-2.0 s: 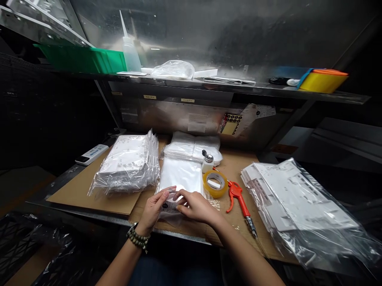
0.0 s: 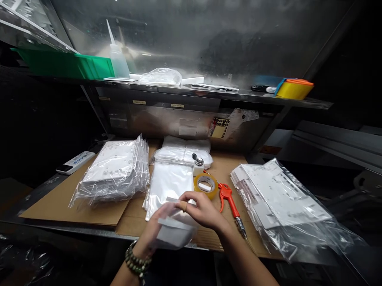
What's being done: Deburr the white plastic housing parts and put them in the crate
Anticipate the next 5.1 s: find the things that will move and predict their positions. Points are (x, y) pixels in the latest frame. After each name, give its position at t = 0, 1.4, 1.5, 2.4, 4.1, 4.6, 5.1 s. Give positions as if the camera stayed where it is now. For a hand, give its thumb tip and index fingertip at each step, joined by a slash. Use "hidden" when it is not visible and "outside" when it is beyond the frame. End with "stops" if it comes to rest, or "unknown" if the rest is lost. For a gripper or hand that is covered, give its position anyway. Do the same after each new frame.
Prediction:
white label with clear tape: (175, 226) (175, 213) (178, 211) (176, 216) hidden hidden (199, 228)
left hand: (171, 201)/(180, 209) (168, 209)/(166, 195) (170, 211)/(168, 196) (177, 219)/(179, 200) unknown
right hand: (176, 204)/(176, 209) (210, 180)/(210, 180) (191, 196)/(189, 194) (178, 218)/(179, 217) (280, 195)/(281, 193) (306, 193)/(303, 193) (277, 245)/(265, 209)

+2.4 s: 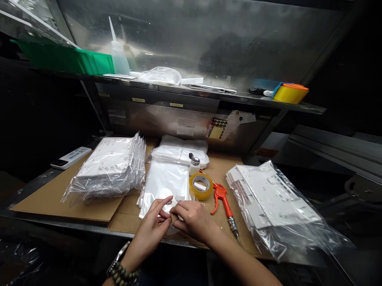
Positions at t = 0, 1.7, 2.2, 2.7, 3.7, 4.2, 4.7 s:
white label with clear tape: (169, 213) hidden hidden (190, 224) hidden hidden hidden
right hand: (171, 216)/(173, 214) (274, 197)/(275, 196) (299, 196)/(296, 196) (265, 243)/(256, 208) outside outside unknown

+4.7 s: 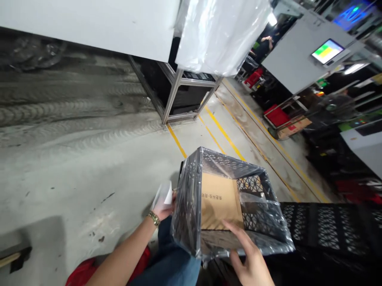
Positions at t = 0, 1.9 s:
white label with clear tape: (162, 197) (184, 190)
black crate with plastic liner: (227, 207) (218, 202)
left hand: (171, 190)/(175, 190) (180, 186)/(181, 186)
right hand: (236, 250)/(223, 224) (207, 206)/(211, 200)

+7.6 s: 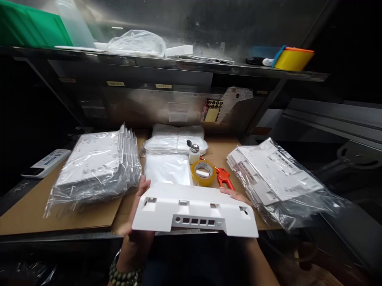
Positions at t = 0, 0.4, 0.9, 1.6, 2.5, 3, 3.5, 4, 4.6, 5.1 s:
white plastic housing part: (195, 210) (184, 197) (176, 205) (176, 207) (156, 199) (146, 194) (151, 194) (156, 192) (164, 196) (167, 197)
small white wiping pad: (203, 173) (203, 173) (203, 173) (203, 173) (199, 169) (195, 145) (192, 146) (167, 177) (179, 182) (172, 196)
left hand: (119, 216)/(150, 184) (134, 202)/(152, 199) (111, 216)/(147, 190) (164, 212)/(167, 208) unknown
right hand: (229, 207)/(230, 195) (239, 199)/(240, 185) (230, 214)/(224, 199) (227, 204)/(223, 194) (196, 172)/(198, 172) (198, 145)/(197, 143) (195, 145)/(194, 147) (172, 182)/(169, 176) (180, 188)/(177, 187) (179, 195)/(174, 191)

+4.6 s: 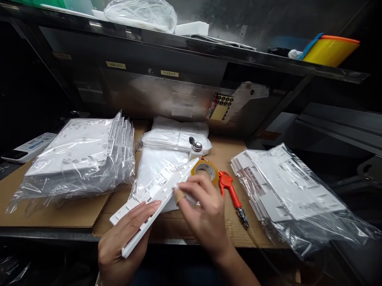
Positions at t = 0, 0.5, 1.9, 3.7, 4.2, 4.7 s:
white plastic housing part: (156, 200) (159, 203) (163, 202) hidden hidden (152, 221)
small white wiping pad: (176, 188) (164, 205) (187, 190) (219, 196) (222, 187) (209, 175)
left hand: (150, 220)/(157, 209) (149, 223)/(157, 214) (143, 216)/(140, 200) unknown
right hand: (177, 195)/(173, 193) (174, 204)/(169, 198) (191, 196)/(186, 190) (226, 201)/(222, 192) (226, 190)/(221, 185) (217, 178)/(214, 172)

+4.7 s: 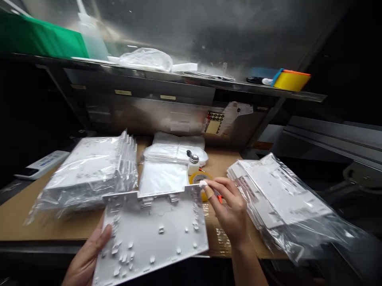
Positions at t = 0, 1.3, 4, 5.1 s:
white plastic housing part: (154, 232) (155, 235) (188, 262) (194, 258)
small white wiping pad: (204, 184) (203, 175) (203, 187) (203, 187)
left hand: (108, 225)/(113, 209) (122, 228)/(121, 202) (160, 222)/(162, 230) (166, 208)/(158, 195)
right hand: (211, 186)/(208, 181) (201, 175)/(203, 173) (235, 242)/(213, 236) (237, 236)/(221, 230)

